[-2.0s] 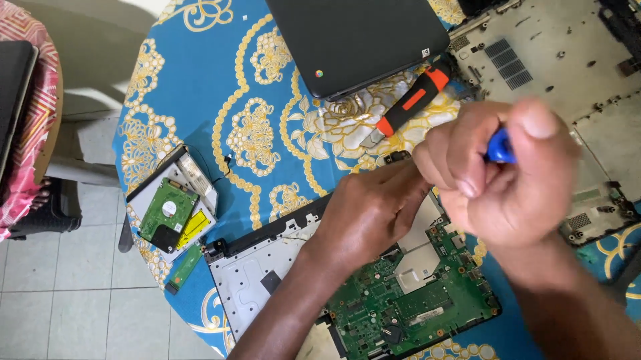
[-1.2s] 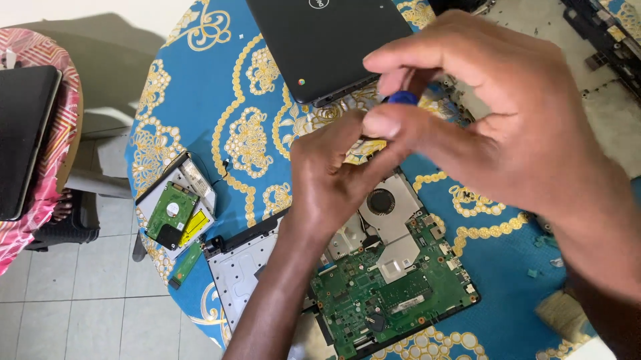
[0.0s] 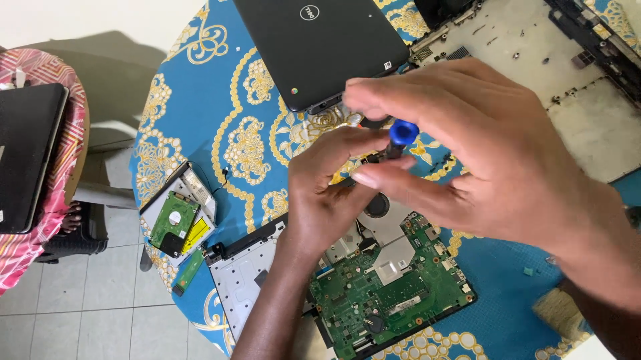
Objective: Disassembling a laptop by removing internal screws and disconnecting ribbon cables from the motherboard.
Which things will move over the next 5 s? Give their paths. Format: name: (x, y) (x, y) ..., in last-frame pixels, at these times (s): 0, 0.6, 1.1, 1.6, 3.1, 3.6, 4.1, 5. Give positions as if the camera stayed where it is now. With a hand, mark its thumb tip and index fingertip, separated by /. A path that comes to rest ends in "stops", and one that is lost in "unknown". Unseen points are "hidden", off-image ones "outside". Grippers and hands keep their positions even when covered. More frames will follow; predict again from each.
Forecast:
black screwdriver with blue cap: (397, 145) (387, 146) (391, 148) (383, 146) (364, 160) (398, 148) (395, 161) (390, 184)
left hand: (397, 164)/(389, 137) (403, 160)/(383, 144) (398, 165)/(380, 148) (386, 169)/(392, 145) (404, 158)/(376, 155) (392, 174)/(399, 162) (369, 179)/(373, 181) (390, 173)/(377, 181)
right hand: (367, 157)/(362, 92) (358, 152)/(365, 112) (355, 145)/(359, 108) (401, 148)/(353, 109) (358, 188)/(381, 114) (398, 163)/(399, 87) (418, 159)/(378, 145) (379, 167)/(389, 162)

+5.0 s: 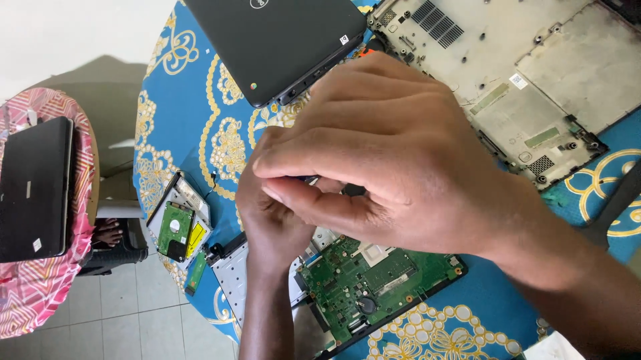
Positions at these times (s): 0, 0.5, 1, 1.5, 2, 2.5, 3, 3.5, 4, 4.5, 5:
black screwdriver with blue cap: (306, 180) (292, 176) (277, 164) (254, 178) (268, 138) (283, 148) (292, 127) (280, 139) (240, 150) (209, 161) (176, 274)
left hand: (322, 165)/(314, 174) (311, 163)/(290, 177) (307, 168)/(278, 166) (289, 120)/(276, 164) (253, 167)/(277, 97) (271, 129)/(223, 119) (275, 130)/(269, 115) (252, 144)/(222, 90) (198, 155)/(160, 118) (144, 173)/(97, 146) (114, 297)/(84, 272)
right hand: (261, 172)/(268, 166) (267, 195)/(270, 167) (284, 171)/(244, 121) (360, 158)/(366, 167) (357, 160)/(356, 164) (361, 159)/(362, 164) (357, 161)/(360, 160) (358, 160)/(363, 165) (361, 153)/(365, 165) (356, 160)/(364, 164) (476, 162)/(486, 177)

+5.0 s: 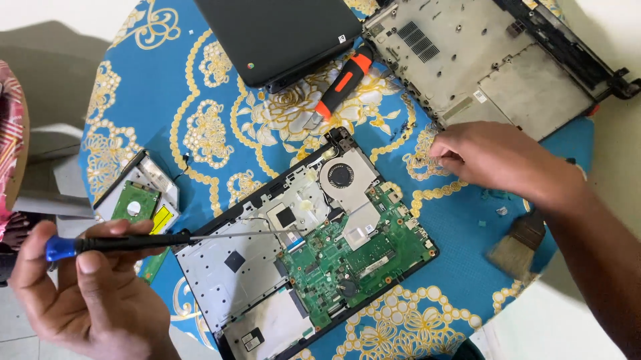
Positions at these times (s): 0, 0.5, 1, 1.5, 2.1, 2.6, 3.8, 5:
black screwdriver with blue cap: (160, 240) (156, 325) (274, 246) (440, 18) (391, 62) (419, 46) (408, 66) (415, 60)
left hand: (87, 257)/(46, 229) outside/(38, 335) (215, 277)/(163, 250) (373, 203)/(356, 172) (379, 191)/(346, 151) (385, 187)/(346, 151) (355, 214)/(330, 152) (345, 210)/(320, 155)
right hand: (448, 158)/(456, 170) (442, 166)/(432, 155) (396, 247)/(353, 208) (434, 88)/(413, 89) (401, 111)/(393, 101) (405, 87)/(388, 82) (375, 135)/(373, 146) (386, 142)/(384, 145)

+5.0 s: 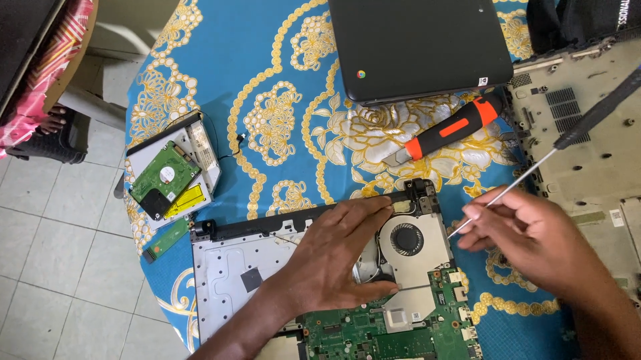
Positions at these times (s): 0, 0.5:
black screwdriver with blue cap: (561, 144) (524, 228)
left hand: (397, 289)/(392, 208) (377, 257)/(389, 211)
right hand: (470, 219)/(464, 218) (417, 262)/(408, 250)

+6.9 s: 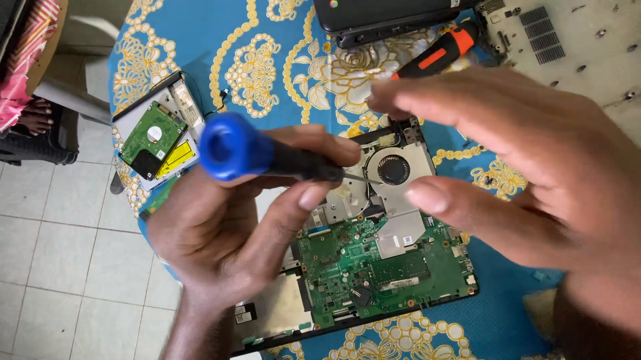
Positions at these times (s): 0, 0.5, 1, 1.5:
black screwdriver with blue cap: (295, 163) (217, 133) (245, 129) (311, 139)
tiny metal screw: hidden (424, 155) (440, 161) (480, 186)
left hand: (320, 187)/(309, 156) (181, 152)/(143, 98) (206, 136)/(178, 95) (291, 148)/(277, 109)

